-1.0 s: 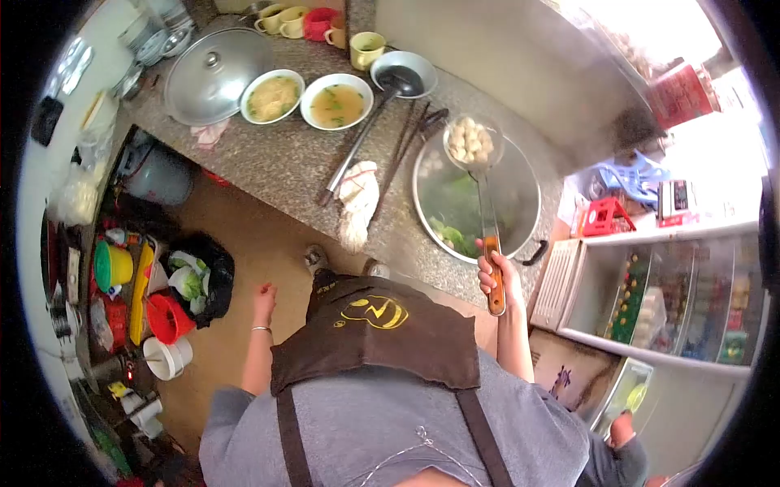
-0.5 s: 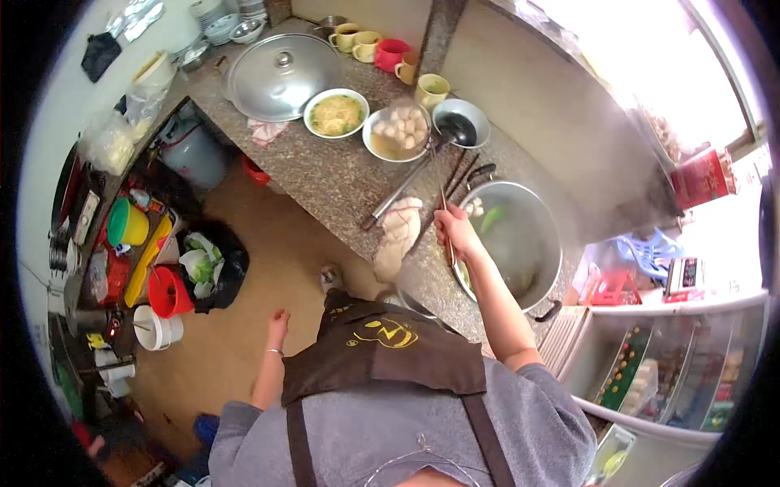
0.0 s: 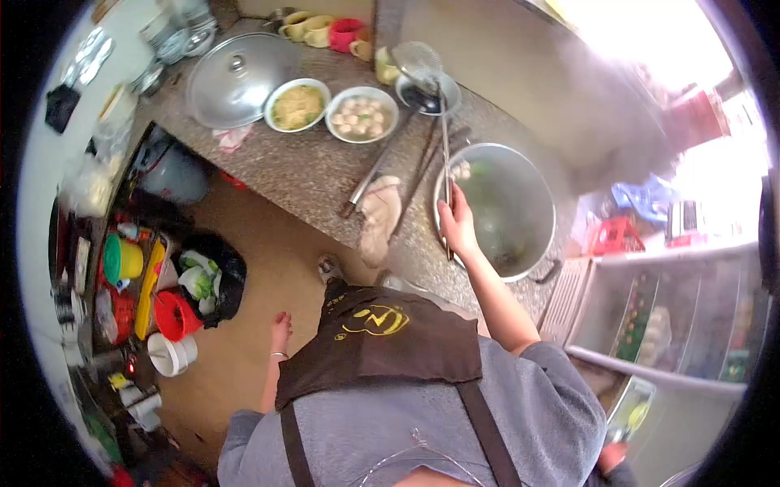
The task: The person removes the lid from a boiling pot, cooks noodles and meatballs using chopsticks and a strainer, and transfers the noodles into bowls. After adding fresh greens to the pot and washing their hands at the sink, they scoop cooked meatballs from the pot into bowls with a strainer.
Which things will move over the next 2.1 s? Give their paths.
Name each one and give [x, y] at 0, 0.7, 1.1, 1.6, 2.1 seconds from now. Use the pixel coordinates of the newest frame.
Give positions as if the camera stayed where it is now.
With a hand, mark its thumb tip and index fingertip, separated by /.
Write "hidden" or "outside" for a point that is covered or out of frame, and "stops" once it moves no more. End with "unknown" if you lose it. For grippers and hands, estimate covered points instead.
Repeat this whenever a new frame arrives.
wire strainer with wooden handle: [445, 144] [483, 232] [496, 247] [488, 261] [516, 245]
small scoop of meatballs: [461, 170] [461, 170] [470, 187] [446, 213] [494, 197]
left hand: [289, 315]/[287, 313] [305, 292]/[303, 290] [309, 313]/[306, 311] [313, 301]/[310, 300] [314, 300]/[311, 300]
right hand: [443, 205]/[452, 185] [483, 241]/[478, 243] [506, 272]/[492, 265] [502, 297]/[487, 291] [523, 288]/[509, 282]

